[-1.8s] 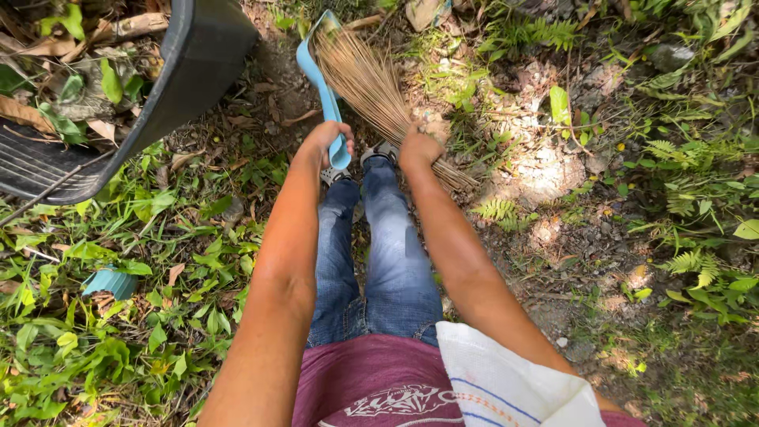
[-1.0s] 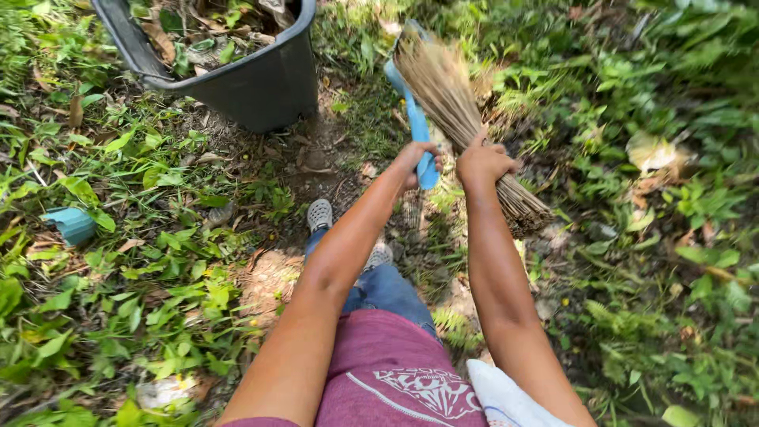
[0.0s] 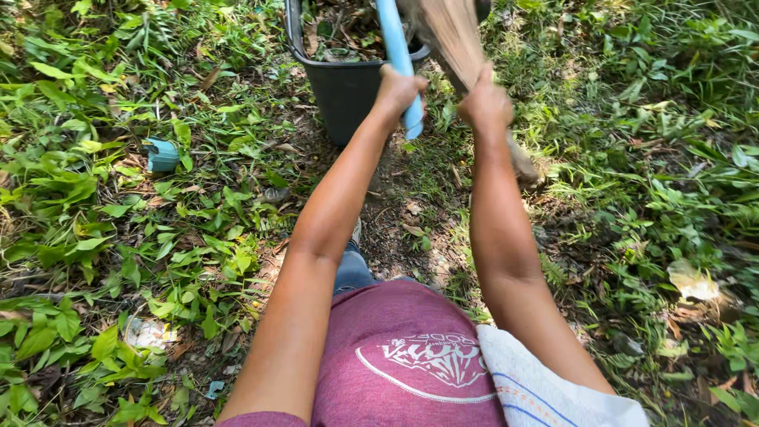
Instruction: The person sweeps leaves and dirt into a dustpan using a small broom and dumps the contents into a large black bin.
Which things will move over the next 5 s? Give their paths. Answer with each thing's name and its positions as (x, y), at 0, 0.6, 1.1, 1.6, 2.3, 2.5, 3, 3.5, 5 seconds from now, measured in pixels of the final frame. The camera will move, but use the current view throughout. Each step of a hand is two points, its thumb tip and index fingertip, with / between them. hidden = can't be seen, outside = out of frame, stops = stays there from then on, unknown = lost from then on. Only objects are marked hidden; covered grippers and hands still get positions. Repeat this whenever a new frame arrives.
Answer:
blue long-handled dustpan: (393, 33) (336, 40) (354, 38) (373, 53) (361, 86) (373, 73) hidden hidden outside
small brown stick broom: (463, 50) (408, 86) (432, 75) (435, 68) (385, 64) (387, 38) outside outside outside
left hand: (422, 85)/(402, 76) (375, 129)/(367, 129) (365, 129)/(347, 117) (363, 151)/(356, 148) (369, 111)/(356, 98) (363, 57)/(390, 89) (385, 10)/(403, 26) (385, 4)/(395, 21) (374, 4)/(391, 19)
right hand: (466, 105)/(492, 66) (404, 167)/(414, 153) (416, 139)/(427, 126) (413, 123)/(433, 103) (381, 110)/(392, 96) (387, 66)/(386, 56) (379, 5)/outside (358, 38)/(364, 7) (353, 28)/outside

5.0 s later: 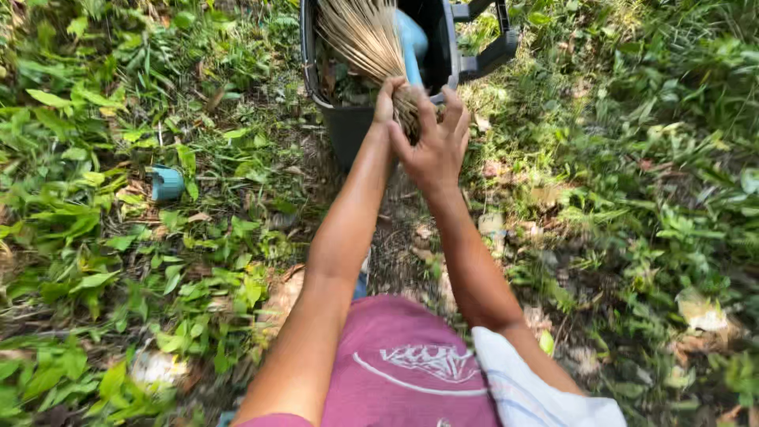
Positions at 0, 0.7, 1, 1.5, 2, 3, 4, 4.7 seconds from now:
blue long-handled dustpan: (410, 53) (406, 85) (409, 70) (396, 124) (392, 51) (492, 8) outside outside
small brown stick broom: (370, 53) (372, 94) (385, 99) (424, 104) (513, 96) (582, 39) (493, 29) (512, 6)
left hand: (404, 92)/(420, 107) (402, 114)/(416, 122) (403, 117)/(435, 132) (401, 134)/(403, 150) (395, 97)/(393, 96) outside outside outside
right hand: (395, 142)/(422, 103) (404, 148)/(423, 123) (423, 134)/(444, 112) (446, 146)/(432, 136) (498, 138)/(498, 121) (581, 72)/(576, 73) (502, 45)/(500, 54) (536, 24)/(530, 31)

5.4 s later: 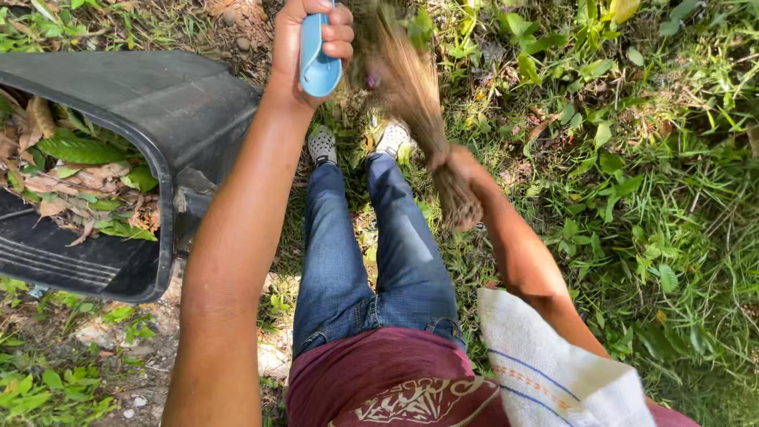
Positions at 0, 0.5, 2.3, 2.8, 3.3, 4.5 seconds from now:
blue long-handled dustpan: (319, 50) (320, 62) hidden hidden (195, 51) (135, 39)
small brown stick broom: (417, 109) (433, 90) (357, 75) (356, 71) (333, 30) outside
left hand: (322, 5)/(324, 3) outside/(323, 7) unknown
right hand: (435, 169)/(434, 160) (437, 150)/(436, 140) (382, 123)/(371, 124) (373, 128)/(379, 101) (370, 80)/(364, 92) (330, 6)/(331, 14)

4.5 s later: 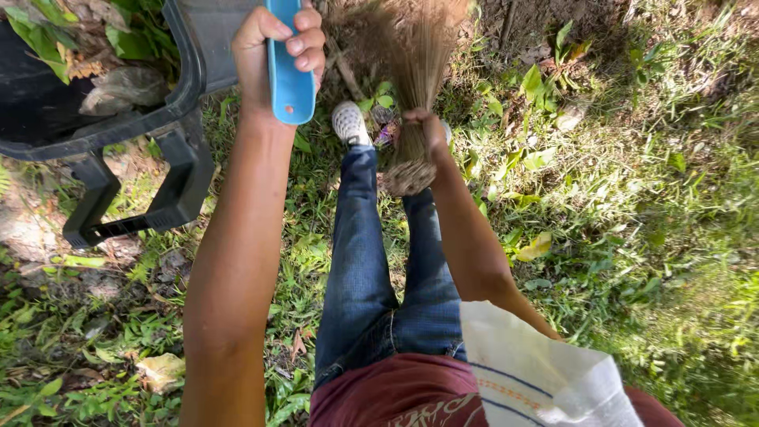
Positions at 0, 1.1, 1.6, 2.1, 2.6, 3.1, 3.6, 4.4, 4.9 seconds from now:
blue long-handled dustpan: (289, 57) outside outside outside outside outside outside outside outside
small brown stick broom: (417, 77) (446, 47) (480, 70) (545, 190) (587, 175) (607, 162) (625, 61) (617, 38) (633, 46)
left hand: (280, 24)/(297, 5) outside outside (562, 40)/(554, 48) (615, 42)/(605, 50) (635, 34)/(630, 39) outside outside outside
right hand: (409, 113)/(404, 116) (438, 74)/(427, 79) (465, 125)/(463, 123) (545, 174)/(519, 171) (534, 185)/(536, 182) (548, 194)/(558, 192) (576, 90)/(571, 96) (550, 49)/(548, 50) (571, 57)/(584, 71)

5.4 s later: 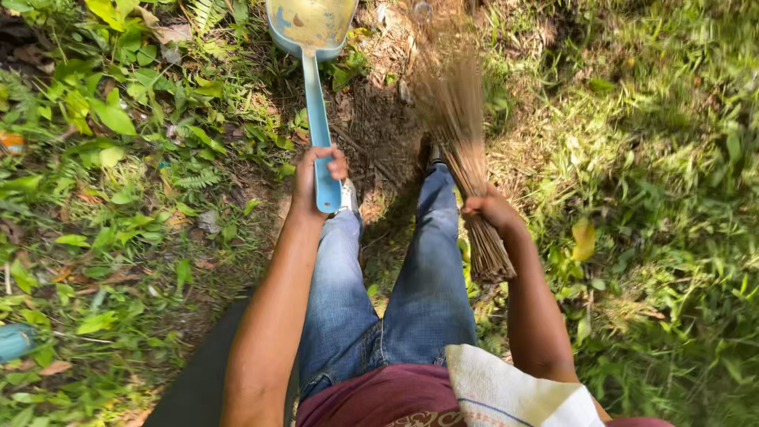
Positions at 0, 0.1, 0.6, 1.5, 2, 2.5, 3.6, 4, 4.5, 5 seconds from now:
blue long-handled dustpan: (311, 65) (311, 60) (350, 62) (318, 73) (353, 114) (382, 135) (381, 126) (385, 128) (387, 131) (387, 136)
small brown stick broom: (465, 152) (488, 108) (492, 85) (483, 60) (498, 53) outside (443, 71) (516, 31) outside (471, 49)
left hand: (324, 146)/(329, 142) (335, 149)/(339, 145) (384, 151)/(385, 143) (369, 175)/(368, 165) (420, 188)/(417, 181) (434, 171)/(434, 173) (421, 125)/(419, 130) (428, 123)/(426, 129) (415, 125)/(415, 130) (404, 130)/(405, 135)
right hand: (468, 197)/(463, 182) (485, 179)/(479, 170) (517, 158)/(519, 127) (550, 110)/(568, 92) (563, 71)/(561, 50) outside (520, 63)/(491, 41) (593, 35)/(583, 8) outside (531, 43)/(501, 27)

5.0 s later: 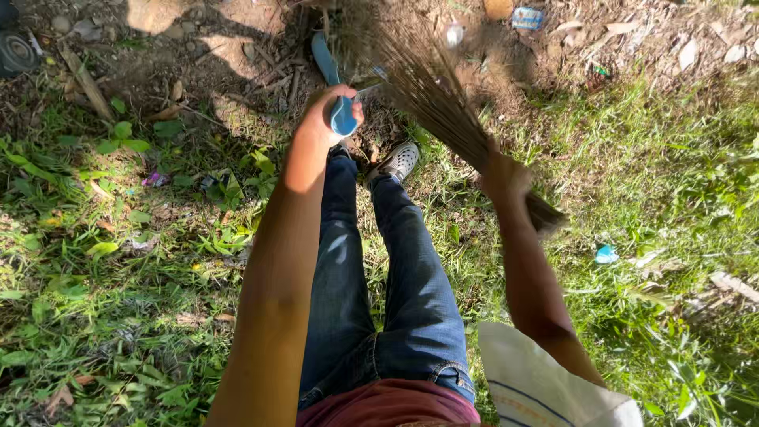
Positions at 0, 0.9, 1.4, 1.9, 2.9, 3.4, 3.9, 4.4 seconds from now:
blue long-handled dustpan: (334, 69) (331, 76) (322, 99) (320, 117) outside outside outside outside
small brown stick broom: (451, 116) (529, 31) (419, 60) (361, 94) outside hidden outside outside
left hand: (351, 86)/(345, 90) (346, 88)/(349, 89) (318, 114)/(326, 116) (334, 125)/(337, 128) outside unknown
right hand: (474, 166)/(477, 133) (552, 34)/outside (484, 64)/(456, 21) (449, 85)/(424, 47) (113, 27)/outside unknown

